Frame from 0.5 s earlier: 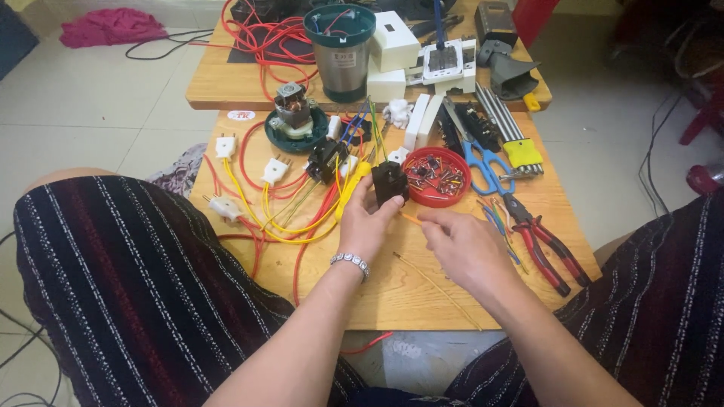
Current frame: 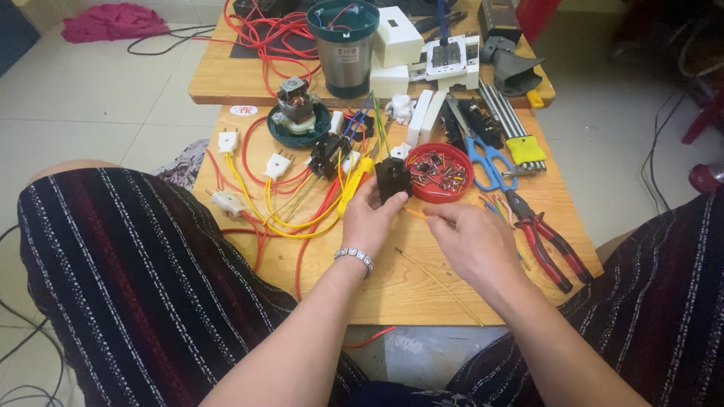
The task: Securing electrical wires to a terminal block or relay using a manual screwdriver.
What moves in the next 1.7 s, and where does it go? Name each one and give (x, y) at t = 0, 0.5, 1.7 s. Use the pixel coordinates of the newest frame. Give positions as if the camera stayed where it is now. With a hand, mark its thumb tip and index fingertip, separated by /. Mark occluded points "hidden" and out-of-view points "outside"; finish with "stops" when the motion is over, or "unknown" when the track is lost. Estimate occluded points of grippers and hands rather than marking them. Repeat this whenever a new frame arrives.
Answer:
short orange wire: (417, 215) (418, 214) (428, 204)
left hand: (408, 195)/(386, 177) (407, 193)/(383, 177) (397, 181)/(384, 182)
right hand: (435, 223)/(424, 213) (438, 227)/(429, 216) (451, 218)/(445, 208)

